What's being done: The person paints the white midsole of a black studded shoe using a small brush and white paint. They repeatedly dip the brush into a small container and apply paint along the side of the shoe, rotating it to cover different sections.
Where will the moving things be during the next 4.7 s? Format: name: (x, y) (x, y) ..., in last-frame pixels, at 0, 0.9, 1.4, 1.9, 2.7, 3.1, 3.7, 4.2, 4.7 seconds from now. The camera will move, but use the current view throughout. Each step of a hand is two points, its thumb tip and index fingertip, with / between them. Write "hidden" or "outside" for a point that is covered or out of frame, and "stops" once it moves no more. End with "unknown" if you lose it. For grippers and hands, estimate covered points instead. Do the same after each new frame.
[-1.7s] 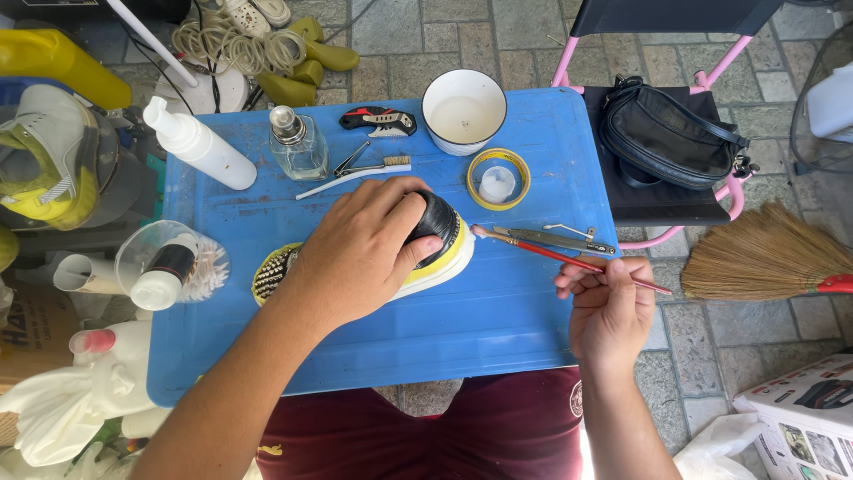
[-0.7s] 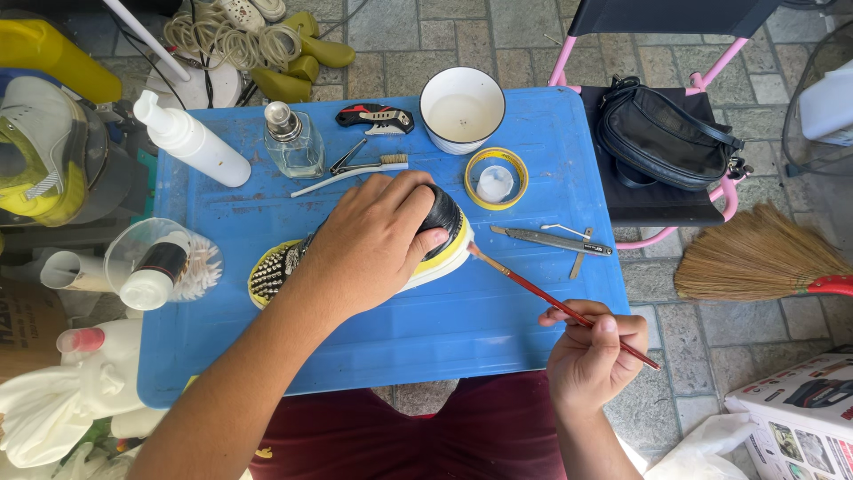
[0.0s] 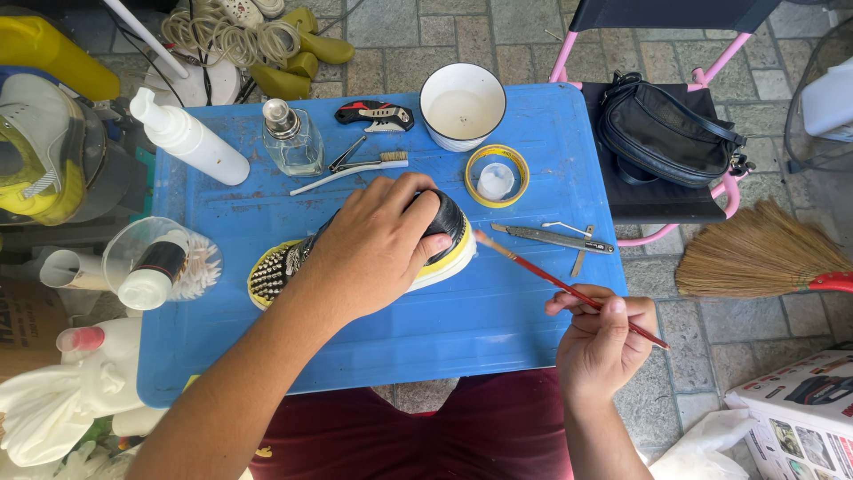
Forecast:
black studded shoe with yellow-taped white sole: (364, 253) (338, 287) (330, 277) (333, 279) (349, 277) stops
red-handled paintbrush: (572, 291) (552, 182) (564, 182) (591, 190) (523, 248) (519, 244) (528, 240) stops
left hand: (448, 240)/(428, 212) (438, 250)/(419, 238) (430, 244)/(402, 223) (412, 281)/(391, 270) (381, 235)/(370, 243) (382, 233)/(380, 234) (383, 232)/(385, 229) (382, 228)/(384, 227) (380, 223)/(380, 230)
right hand: (624, 303)/(610, 313) (551, 169)/(564, 191) (573, 160)/(572, 184) (624, 174)/(615, 191) (577, 254)/(557, 264) (569, 253)/(549, 255) (579, 248)/(558, 250) (577, 250)/(558, 257) (577, 252)/(560, 259)

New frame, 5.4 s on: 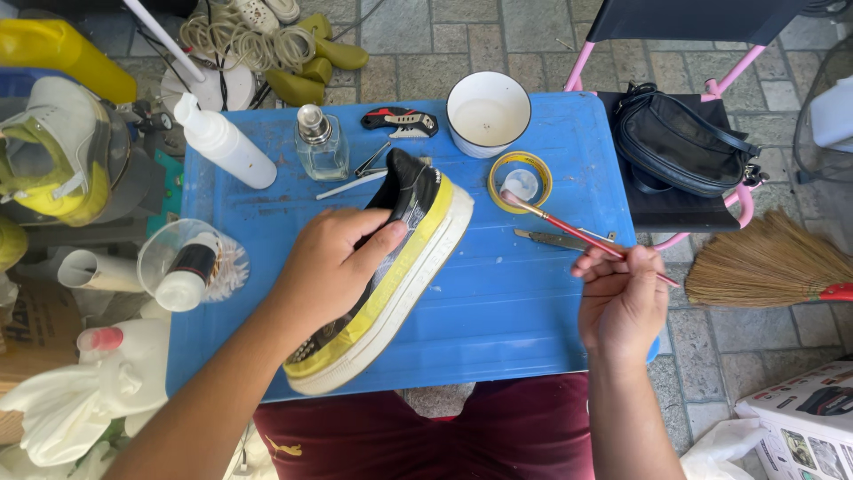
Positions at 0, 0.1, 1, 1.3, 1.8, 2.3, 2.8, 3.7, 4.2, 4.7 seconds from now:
black studded shoe with yellow-taped white sole: (381, 276) (372, 282) (354, 297) (358, 295) (368, 286) stops
red-handled paintbrush: (589, 240) (610, 229) (566, 186) (582, 199) (568, 231) (525, 247) (520, 257) (527, 255) (584, 234) (547, 191)
left hand: (405, 229)/(400, 229) (396, 231)/(392, 230) (372, 249)/(372, 252) (369, 250)/(373, 250) (380, 235)/(390, 235) (384, 229)/(396, 228) (386, 229)/(398, 230) (388, 228)/(401, 228) (385, 226)/(397, 228) (388, 229)/(392, 232)
right hand: (646, 249)/(624, 256) (665, 240)/(645, 246) (580, 165)/(576, 188) (614, 184)/(605, 202) (632, 230)/(602, 242) (577, 257)/(567, 258) (573, 265)/(563, 262) (579, 260)/(568, 263) (638, 244)/(632, 244) (544, 189)/(562, 189)

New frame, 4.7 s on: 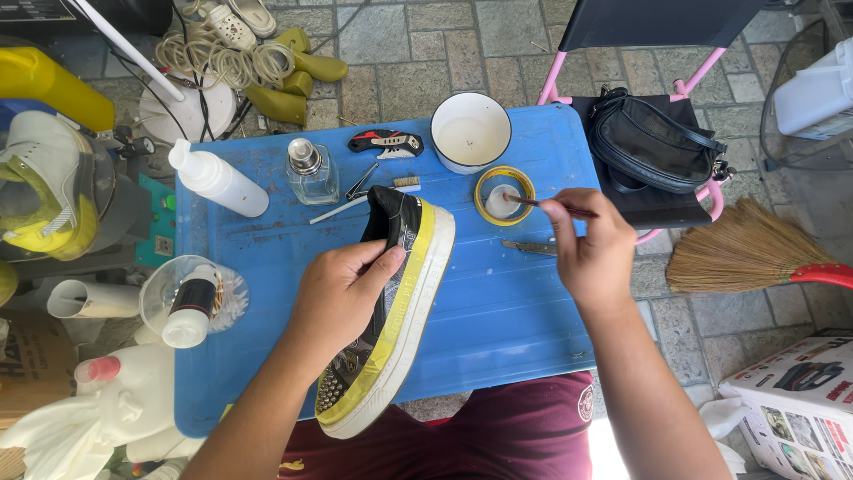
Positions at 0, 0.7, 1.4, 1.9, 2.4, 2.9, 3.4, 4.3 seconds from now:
black studded shoe with yellow-taped white sole: (389, 309) (393, 312) (396, 315) (397, 315) (396, 314) (398, 314) (372, 294) (371, 301)
red-handled paintbrush: (549, 207) (585, 219) (541, 248) (543, 241) (543, 253) (533, 273) (591, 222) (578, 206)
left hand: (401, 252)/(403, 252) (404, 253)/(410, 254) (397, 247)/(410, 247) (397, 247)/(411, 248) (398, 245)/(411, 245) (402, 244)/(414, 246) (401, 256)/(388, 261) (394, 258)/(392, 248)
right hand: (546, 204)/(563, 205) (646, 215)/(627, 224) (597, 251)/(583, 248) (597, 246)/(585, 242) (603, 265)/(590, 259) (586, 294)/(581, 277) (612, 221)/(618, 223) (621, 195)/(616, 200)

